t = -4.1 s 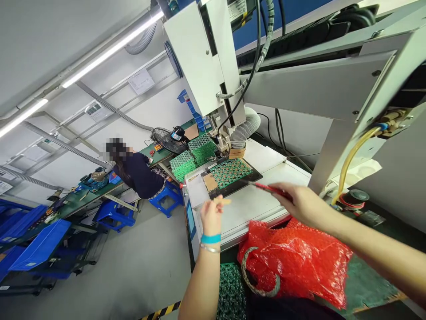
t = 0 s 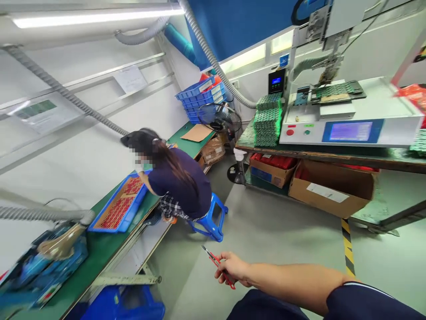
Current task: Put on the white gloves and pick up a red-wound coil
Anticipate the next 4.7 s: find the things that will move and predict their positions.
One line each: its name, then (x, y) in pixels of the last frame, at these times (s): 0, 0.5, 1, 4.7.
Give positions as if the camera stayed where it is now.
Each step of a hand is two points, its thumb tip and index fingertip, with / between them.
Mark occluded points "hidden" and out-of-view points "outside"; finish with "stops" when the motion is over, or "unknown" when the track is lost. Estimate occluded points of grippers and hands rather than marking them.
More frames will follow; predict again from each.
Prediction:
red-handled pliers: (217, 262) outside outside hidden
right hand: (218, 271)/(215, 260) outside outside unknown

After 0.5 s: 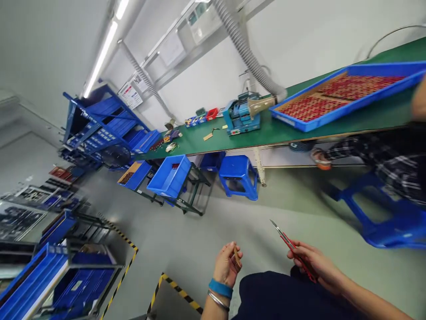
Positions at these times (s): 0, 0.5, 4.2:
red-handled pliers: (289, 244) (243, 180) (169, 183)
small tan strip: (237, 258) (220, 197) hidden
left hand: (236, 237)/(235, 242) (220, 189)/(219, 193) (153, 195)/(152, 202)
right hand: (289, 246)/(285, 242) (240, 179)/(240, 184) (166, 185)/(169, 186)

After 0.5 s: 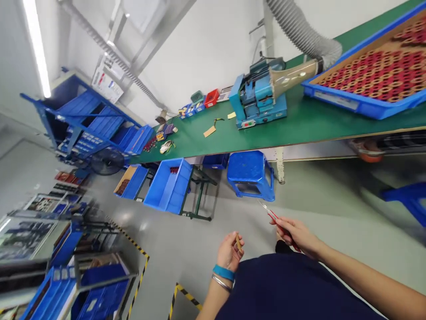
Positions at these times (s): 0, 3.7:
red-handled pliers: (276, 219) (167, 199)
left hand: (236, 228)/(235, 232) (151, 213)/(151, 222)
right hand: (271, 219)/(269, 224) (163, 201)/(168, 202)

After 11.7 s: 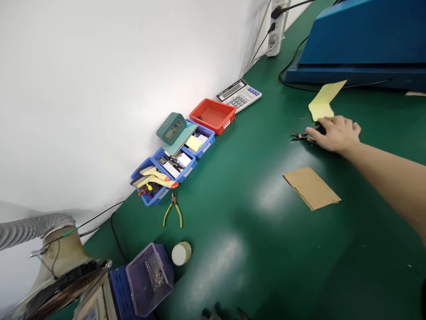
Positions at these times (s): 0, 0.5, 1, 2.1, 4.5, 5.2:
yellow-handled cutters: (309, 136) (226, 221) (209, 245) (210, 307) outside outside
yellow paper note: (324, 101) (239, 190) (224, 206) stops
right hand: (305, 127)/(315, 123) (222, 224)/(232, 200) (224, 270)/(222, 233) outside outside outside

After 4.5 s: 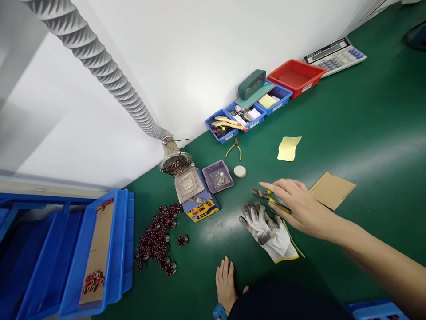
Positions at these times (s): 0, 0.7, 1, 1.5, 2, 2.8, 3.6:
yellow-handled cutters: (268, 196) (273, 202) (272, 202) (269, 200) (308, 237) hidden hidden
right hand: (269, 203)/(256, 189) (295, 198)/(272, 189) (296, 199)/(271, 190) (298, 192)/(270, 189) (356, 224)/(312, 250) unknown

